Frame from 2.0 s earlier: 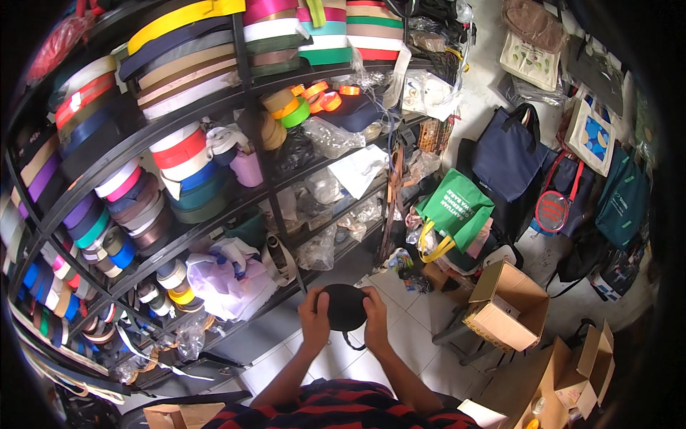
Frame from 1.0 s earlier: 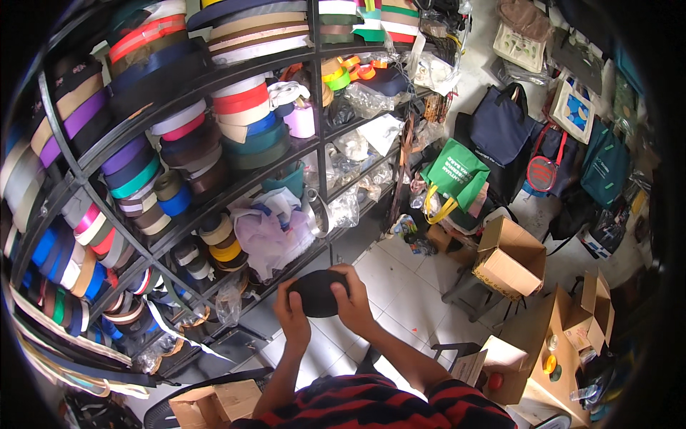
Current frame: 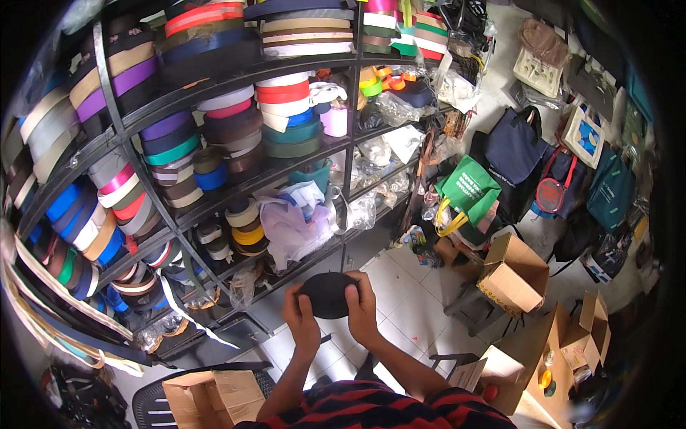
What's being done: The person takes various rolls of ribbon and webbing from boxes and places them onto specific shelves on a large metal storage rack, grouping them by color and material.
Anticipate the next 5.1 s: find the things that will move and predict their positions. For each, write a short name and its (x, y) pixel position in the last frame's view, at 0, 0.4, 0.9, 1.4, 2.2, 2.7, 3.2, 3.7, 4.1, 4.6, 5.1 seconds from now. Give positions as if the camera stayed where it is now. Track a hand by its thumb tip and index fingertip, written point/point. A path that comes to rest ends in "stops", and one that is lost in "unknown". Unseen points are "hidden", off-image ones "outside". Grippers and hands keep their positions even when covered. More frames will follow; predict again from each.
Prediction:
black webbing roll with loose end: (328, 295) (324, 294) (317, 296) (307, 304) (323, 337) (321, 319) (311, 304) (285, 313) (275, 282) (270, 249) (231, 263)
left hand: (301, 294)/(307, 284) (301, 292)/(303, 283) (292, 294)/(291, 285) (286, 296)/(286, 293) (303, 334)/(305, 330) (301, 316)/(301, 310) (287, 304)/(287, 299) (267, 309)/(264, 301) (251, 291)/(243, 279) (253, 250)/(245, 237) (216, 268)/(193, 266)
right hand: (342, 286)/(339, 280) (343, 289)/(335, 284) (333, 284)/(330, 277) (311, 293)/(311, 288) (328, 327)/(327, 326) (342, 309)/(332, 306) (328, 293)/(322, 288) (304, 297)/(290, 297) (295, 269)/(287, 267) (286, 232)/(277, 233) (245, 252)/(242, 236)

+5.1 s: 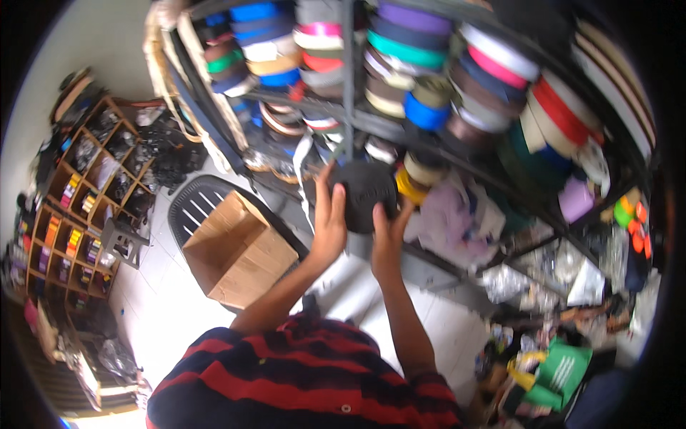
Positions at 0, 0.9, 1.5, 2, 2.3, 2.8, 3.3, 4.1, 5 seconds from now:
black webbing roll with loose end: (363, 196) outside outside outside outside hidden hidden hidden hidden
left hand: (341, 187)/(331, 162) outside outside outside outside (400, 339)/(377, 344) outside outside outside
right hand: (382, 205)/(400, 188) (227, 64)/(221, 61) (278, 104)/(267, 112) (284, 140)/(276, 146) (303, 182)/(297, 183) (367, 408)/(370, 400) outside outside outside

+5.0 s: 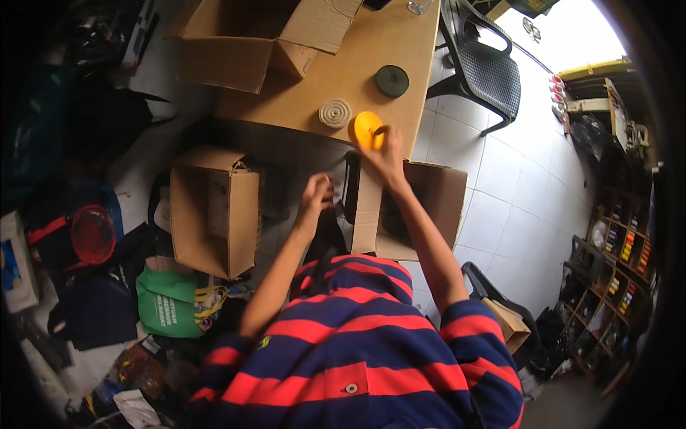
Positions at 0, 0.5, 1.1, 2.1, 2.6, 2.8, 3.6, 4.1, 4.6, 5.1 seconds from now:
yellow webbing roll: (368, 130) (305, 158) (296, 141) (378, 132) stops
dark green webbing roll: (391, 80) (391, 80) (391, 80) (391, 80) (388, 95) (389, 92) (372, 126) stops
left hand: (319, 179)/(333, 179) (294, 136)/(325, 137) (282, 121)/(307, 121) (109, 40)/outside (140, 7)/outside (227, 53)/(295, 40) (333, 141)/(338, 140) (351, 136)/(361, 111) (372, 140)/(392, 124) (337, 136)/(355, 95)
right hand: (356, 143)/(377, 131) (355, 141)/(364, 134) (357, 116)/(371, 94) (369, 144)/(397, 123) (385, 100)/(412, 91) (382, 96)/(412, 87) (359, 141)/(389, 111) (360, 160)/(394, 139) (360, 223)/(380, 212) (377, 230)/(386, 217)

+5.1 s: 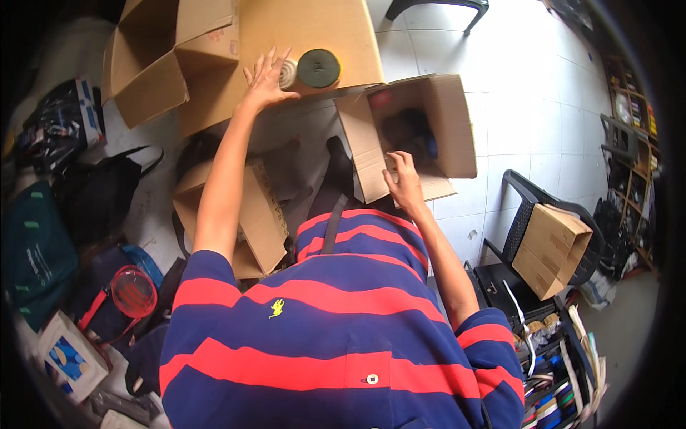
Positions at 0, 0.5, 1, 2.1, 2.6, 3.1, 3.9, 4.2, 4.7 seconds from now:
dark green webbing roll: (318, 68) (318, 68) (318, 68) (318, 68) (318, 68) (332, 72) (333, 70) (331, 77) (329, 84)
cream webbing roll: (285, 73) (285, 77) (286, 79) (320, 65) (325, 64) (324, 69) (322, 65) stops
black webbing roll: hidden hidden hidden hidden hidden hidden (405, 159) (393, 140) (373, 76)
left hand: (300, 96)/(294, 49) (294, 96)/(282, 62) (297, 96)/(287, 63) (329, 87)/(321, 45) (330, 84)/(335, 48) (320, 87)/(329, 51) (334, 88)/(335, 43) (336, 94)/(294, 48) (341, 89)/(297, 51)
right hand: (385, 170)/(390, 153) (372, 161)/(375, 145) (353, 162)/(357, 148) (369, 169)/(376, 159) (377, 169)/(384, 159) (409, 167)/(413, 158) (413, 163)/(423, 151) (408, 156)/(408, 143) (381, 94)/(386, 90)

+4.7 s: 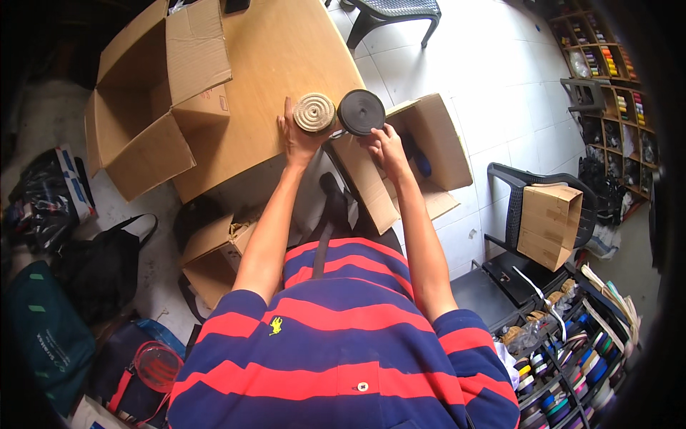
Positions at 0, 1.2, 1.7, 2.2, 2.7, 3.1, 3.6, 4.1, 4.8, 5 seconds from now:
yellow webbing roll: hidden (336, 115) (334, 112) (334, 112) (319, 108) hidden hidden hidden (296, 120) (296, 120)
dark green webbing roll: (325, 128) (331, 116) (328, 113) (330, 113) (315, 111) (283, 129) (289, 120) hidden hidden hidden
cream webbing roll: (314, 112) (313, 110) (307, 111) (307, 111) (293, 106) (277, 108) stops
black webbing roll: (361, 112) (335, 111) stops
brown webbing roll: hidden hidden (387, 160) (385, 162) (396, 179) (403, 190) (401, 212) (467, 297) (436, 290) (417, 249)
left hand: (335, 130)/(287, 99) (337, 134)/(314, 102) (335, 133)/(319, 110) (338, 137)/(319, 112) (324, 125)/(302, 107) (299, 129)/(252, 108) (290, 130)/(277, 92) (349, 162)/(345, 139) (299, 124)/(294, 77) (329, 136)/(349, 88)
right hand: (373, 129)/(375, 123) (371, 163)/(370, 157) (391, 171)/(406, 163) (384, 167)/(393, 165) (406, 177)/(408, 175) (415, 190)/(418, 186) (418, 213)/(416, 205) (496, 317)/(486, 282) (468, 294)/(444, 261) (453, 252)/(415, 223)

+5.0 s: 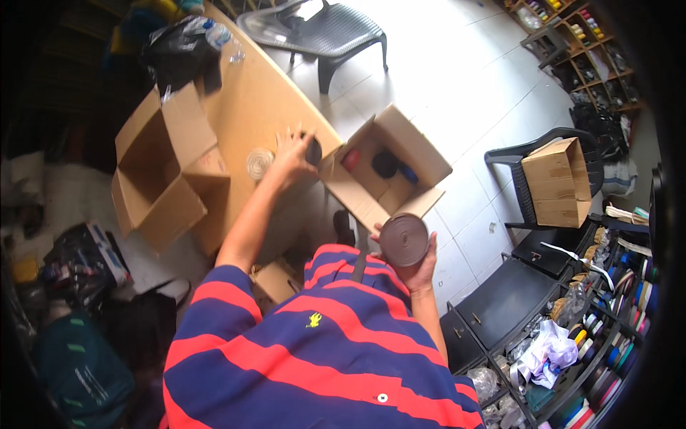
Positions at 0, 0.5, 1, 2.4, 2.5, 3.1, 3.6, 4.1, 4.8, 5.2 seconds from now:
black webbing roll: (310, 150) (420, 217) (503, 293) hidden hidden hidden hidden hidden hidden hidden
brown webbing roll: (404, 239) (426, 241) (482, 306) (609, 270) (610, 270) (605, 280) (600, 277) (635, 277) hidden hidden
left hand: (313, 174)/(315, 129) (409, 239)/(430, 192) (509, 282)/(497, 273) unknown
right hand: (439, 230)/(395, 218) (448, 242)/(426, 227) (504, 301)/(488, 280) (612, 280)/(610, 276) (613, 278)/(612, 275) (607, 288)/(604, 287) (602, 282)/(598, 285) (635, 289)/(632, 286) unknown

